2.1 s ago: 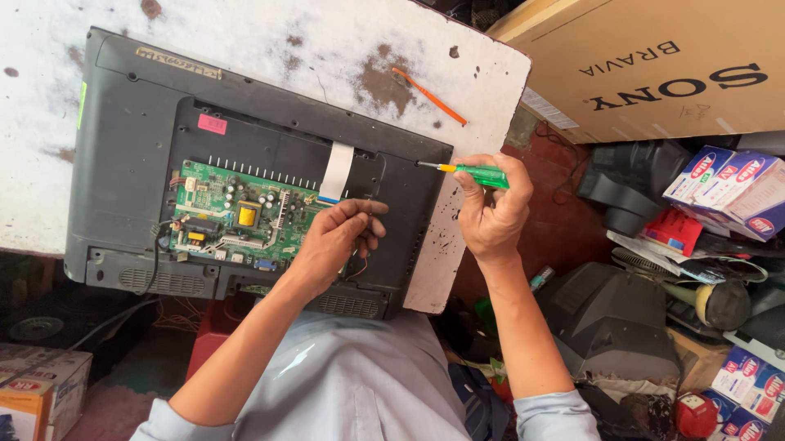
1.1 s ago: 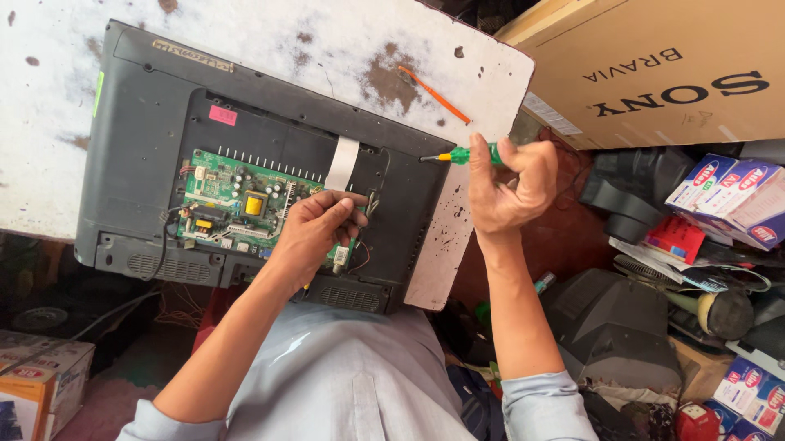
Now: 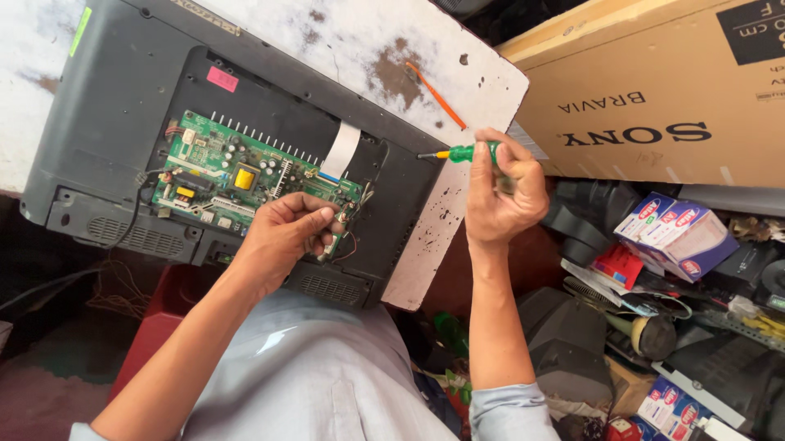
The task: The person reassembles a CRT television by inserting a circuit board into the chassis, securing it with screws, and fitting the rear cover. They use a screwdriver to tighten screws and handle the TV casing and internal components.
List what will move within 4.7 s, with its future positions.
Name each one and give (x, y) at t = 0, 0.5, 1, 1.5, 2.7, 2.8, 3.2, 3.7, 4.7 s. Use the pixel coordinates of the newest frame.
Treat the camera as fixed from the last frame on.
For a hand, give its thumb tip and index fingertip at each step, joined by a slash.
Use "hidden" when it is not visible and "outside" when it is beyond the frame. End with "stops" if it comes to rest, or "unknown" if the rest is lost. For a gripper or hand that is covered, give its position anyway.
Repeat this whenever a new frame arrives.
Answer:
green-handled screwdriver with yellow collar: (462, 153) (466, 160) (459, 160) (466, 159) (471, 168) (470, 157) (463, 158) (463, 156) (455, 153)
left hand: (326, 210)/(333, 212) (296, 216)/(305, 214) (268, 211)/(280, 209) (265, 211)/(276, 208) (256, 212)/(270, 208) (257, 213)/(270, 209) (265, 216)/(277, 214) (276, 221)/(289, 217) (297, 233)/(310, 227)
right hand: (479, 147)/(499, 165) (488, 153)/(504, 174) (487, 155)/(500, 176) (492, 160)/(507, 173) (501, 160)/(513, 177) (494, 165)/(510, 174) (488, 163)/(502, 167) (489, 147)/(503, 162) (479, 142)/(490, 157)

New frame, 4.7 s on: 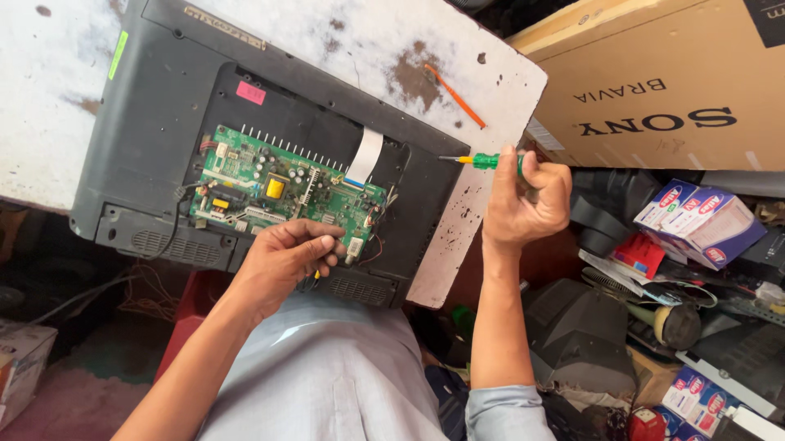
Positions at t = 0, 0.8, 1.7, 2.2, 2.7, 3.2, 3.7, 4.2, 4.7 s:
green-handled screwdriver with yellow collar: (483, 160) (487, 155) (478, 178) (443, 185) (414, 158) (376, 108) (343, 96) (340, 106) (347, 108)
left hand: (328, 241)/(339, 234) (346, 242)/(357, 236) (355, 195)/(364, 191) (345, 186)/(353, 181) (327, 174)/(334, 158) (281, 196)/(295, 180) (266, 202)/(281, 186) (233, 211)/(249, 196) (224, 230)/(238, 224)
right hand: (507, 150)/(519, 165) (509, 143)/(526, 162) (472, 178)/(553, 166) (431, 179)/(516, 166) (408, 160)/(484, 130) (369, 114)/(405, 79) (351, 100)/(370, 58) (357, 83)/(385, 107) (358, 98)/(387, 116)

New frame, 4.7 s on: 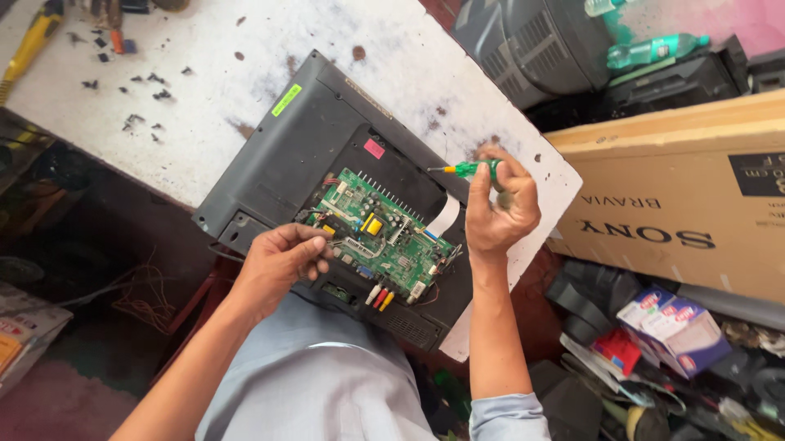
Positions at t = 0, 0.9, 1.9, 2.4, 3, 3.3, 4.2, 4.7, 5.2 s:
green-handled screwdriver with yellow collar: (467, 169) (471, 175) (466, 166) (468, 172) (467, 161) (466, 155) (450, 157) (461, 148) (466, 130)
left hand: (318, 240)/(328, 237) (309, 242)/(313, 250) (275, 197)/(288, 196) (280, 200)/(293, 198) (290, 199)/(307, 200) (289, 200)/(305, 202) (362, 154)/(371, 153) (374, 156)/(379, 154) (383, 142)/(393, 136)
right hand: (480, 165)/(499, 183) (481, 172)/(500, 195) (487, 170)/(497, 191) (490, 162)/(501, 189) (488, 155)/(495, 177) (483, 158)/(492, 176) (454, 158)/(512, 162) (463, 151)/(520, 155) (469, 137)/(524, 135)

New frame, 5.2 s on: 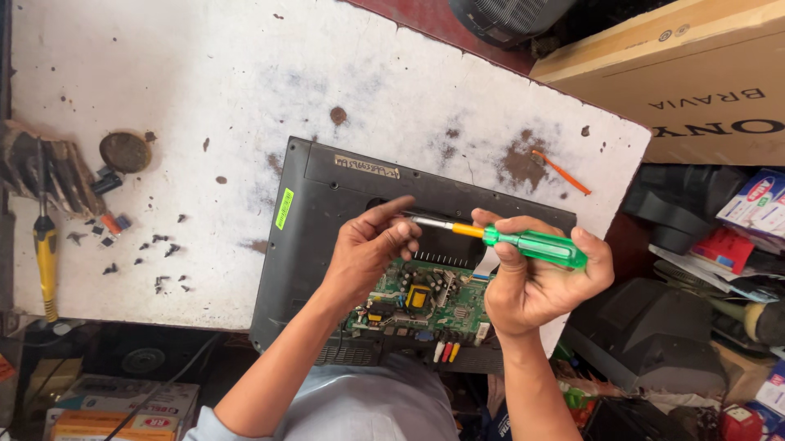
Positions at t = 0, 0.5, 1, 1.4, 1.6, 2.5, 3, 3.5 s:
green-handled screwdriver with yellow collar: (498, 236) (470, 188) (453, 187) (467, 184) (455, 179) (447, 176) (448, 182) (438, 179)
left hand: (404, 227)/(411, 207) (352, 239)/(364, 230) (350, 239)/(363, 229) (354, 247)/(370, 233) (349, 254)/(366, 238) (349, 262)/(366, 249) (349, 279)/(355, 270) (339, 284)/(344, 274)
right hand: (503, 239)/(572, 235) (464, 190)/(501, 179) (442, 189)/(477, 171) (457, 184)/(479, 189) (459, 174)/(486, 191) (463, 162)/(494, 194) (454, 169)/(485, 191) (444, 158)/(470, 183)

